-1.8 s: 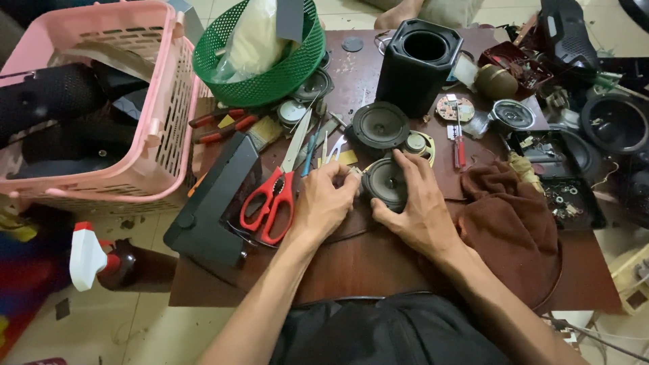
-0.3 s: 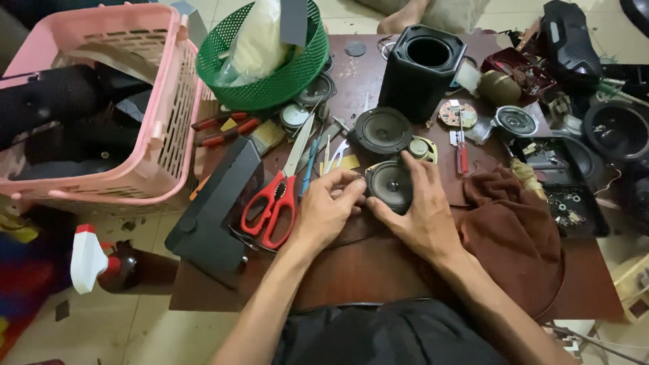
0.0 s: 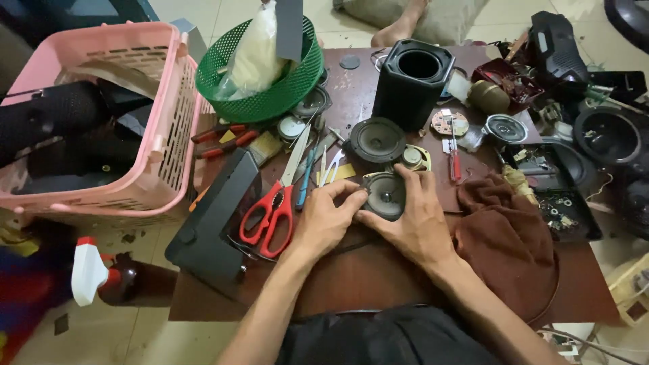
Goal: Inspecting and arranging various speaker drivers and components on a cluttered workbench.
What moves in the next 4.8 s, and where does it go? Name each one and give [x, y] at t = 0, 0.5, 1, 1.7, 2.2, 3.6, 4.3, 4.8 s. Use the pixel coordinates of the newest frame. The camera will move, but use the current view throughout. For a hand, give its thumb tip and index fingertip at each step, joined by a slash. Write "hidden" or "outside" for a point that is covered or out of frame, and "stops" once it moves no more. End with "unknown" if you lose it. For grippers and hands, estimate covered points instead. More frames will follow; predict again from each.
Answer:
silver razor blade: [363, 190] [363, 187] [361, 198] [334, 183] [354, 188] stops
left hand: [364, 192]/[365, 192] [362, 190]/[361, 190] [361, 203]/[360, 203] [335, 187]/[335, 189] [354, 188]/[357, 193] stops

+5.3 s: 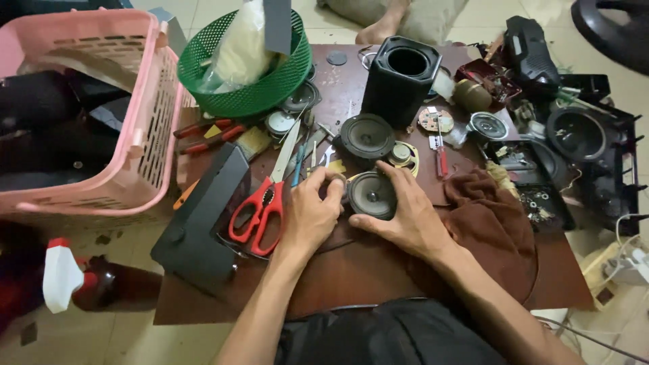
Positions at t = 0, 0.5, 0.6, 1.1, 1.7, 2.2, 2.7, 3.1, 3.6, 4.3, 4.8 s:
left hand: [338, 182]/[344, 185] [342, 183]/[341, 187] [343, 184]/[342, 187] [343, 186]/[340, 190] [342, 182]/[343, 186] [342, 182]/[342, 186] [343, 189]/[343, 191] [344, 195]/[346, 198] [339, 185]/[342, 183] stops
right hand: [354, 221]/[376, 159] [351, 222]/[376, 161] [352, 221]/[376, 162] [351, 221]/[376, 162] [352, 224]/[376, 161] [351, 223]/[376, 160] [352, 224]/[377, 161] [354, 226]/[373, 163] [354, 219]/[377, 160] [359, 232]/[368, 167] [359, 232]/[367, 168]

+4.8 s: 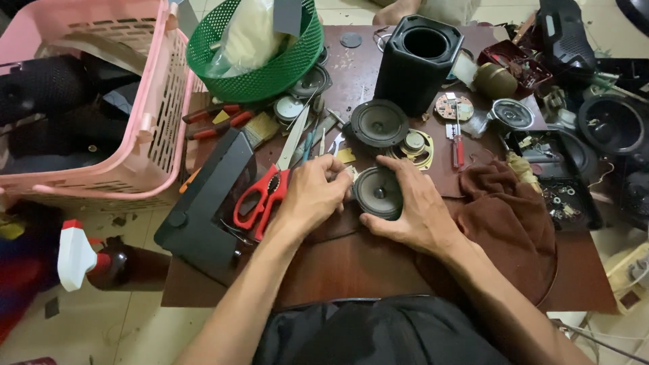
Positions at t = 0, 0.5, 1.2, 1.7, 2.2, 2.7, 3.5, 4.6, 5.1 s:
silver razor blade: [352, 173] [354, 176] [356, 174] [355, 171] [337, 182] [350, 196] [350, 196] [350, 178] [349, 175]
left hand: [348, 176]/[350, 179] [350, 176]/[353, 175] [353, 175]/[359, 176] [355, 172]/[355, 176] [343, 184]/[335, 179] [330, 171]/[321, 161] [336, 172]/[321, 154] [345, 187]/[348, 186] [347, 179]/[350, 183]
right hand: [366, 224]/[377, 158] [365, 223]/[378, 158] [365, 221]/[379, 158] [365, 221]/[379, 157] [364, 219]/[379, 156] [364, 210]/[359, 173] [368, 207]/[376, 161] [361, 205]/[377, 154] [360, 206]/[375, 151]

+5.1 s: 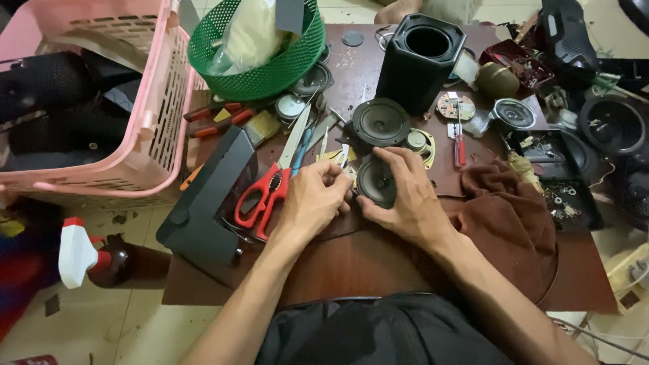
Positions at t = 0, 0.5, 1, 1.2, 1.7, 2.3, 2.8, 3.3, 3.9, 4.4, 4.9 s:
silver razor blade: [350, 173] [352, 174] [352, 173] [353, 175] [354, 171] [352, 171] [352, 170] [343, 159] [348, 170] stops
left hand: [348, 178]/[351, 181] [349, 174]/[348, 174] [352, 175]/[353, 179] [352, 174]/[354, 180] [351, 171]/[350, 177] [350, 176]/[358, 176] [355, 174]/[353, 177] [345, 164]/[343, 166] [352, 172]/[349, 173] [350, 168]/[348, 172] [349, 173]/[349, 175]

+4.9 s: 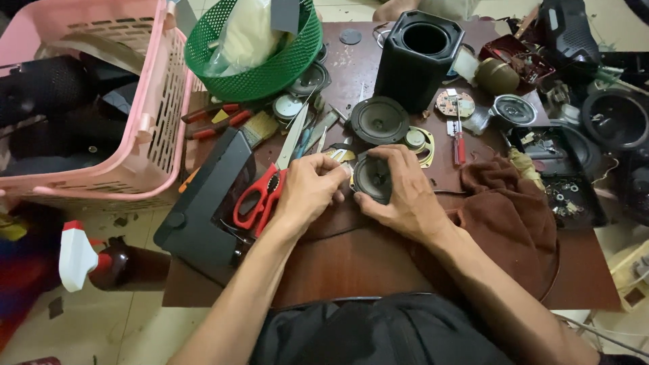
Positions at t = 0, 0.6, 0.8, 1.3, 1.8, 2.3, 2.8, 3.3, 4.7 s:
small black speaker driver with brass frame: [374, 176] [375, 178] [375, 177] [376, 176] [379, 177] [406, 132] [391, 138] [376, 143] [378, 139]
silver razor blade: [347, 169] [348, 169] [348, 172] [346, 173] [335, 158] [334, 159] [318, 142] hidden hidden
left hand: [347, 173]/[348, 175] [348, 167]/[348, 170] [348, 173]/[348, 177] [346, 171]/[347, 175] [340, 160]/[334, 159] [342, 161]/[337, 161] [314, 147]/[329, 155] [367, 178]/[365, 182] [369, 183]/[369, 186]
right hand: [358, 199]/[370, 154] [359, 198]/[372, 155] [359, 198]/[372, 155] [358, 194]/[377, 145] [371, 209]/[397, 155] [416, 132]/[418, 120] [399, 145]/[408, 128] [382, 153]/[394, 132] [389, 141]/[391, 138]

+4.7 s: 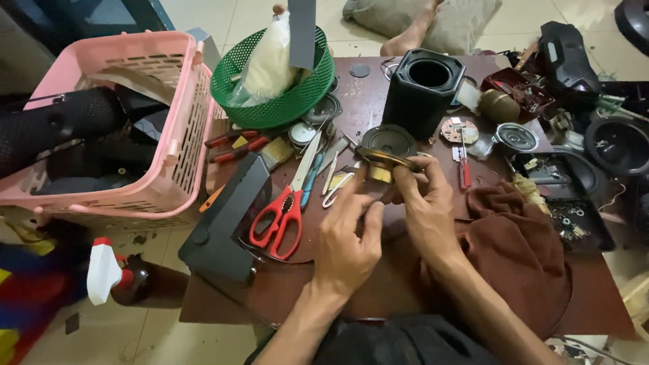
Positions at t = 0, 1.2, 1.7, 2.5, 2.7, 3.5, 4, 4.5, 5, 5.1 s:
small black speaker driver with brass frame: [385, 164] [372, 184] [383, 195] [382, 198] stops
left hand: [377, 204]/[377, 207] [347, 191]/[350, 194] [352, 192]/[357, 200] [351, 189]/[350, 196] [350, 191]/[350, 199] [350, 188]/[350, 193] [349, 191]/[349, 196] [351, 187]/[350, 193] [356, 188]/[350, 189] [357, 189]/[354, 192]
right hand: [396, 166]/[398, 163] [381, 203]/[383, 180] [370, 215]/[393, 180] [368, 216]/[389, 172] [367, 217]/[387, 169] [367, 216]/[384, 169] [366, 216]/[384, 169] [366, 216]/[385, 170] [361, 212]/[376, 172] [362, 212]/[376, 173]

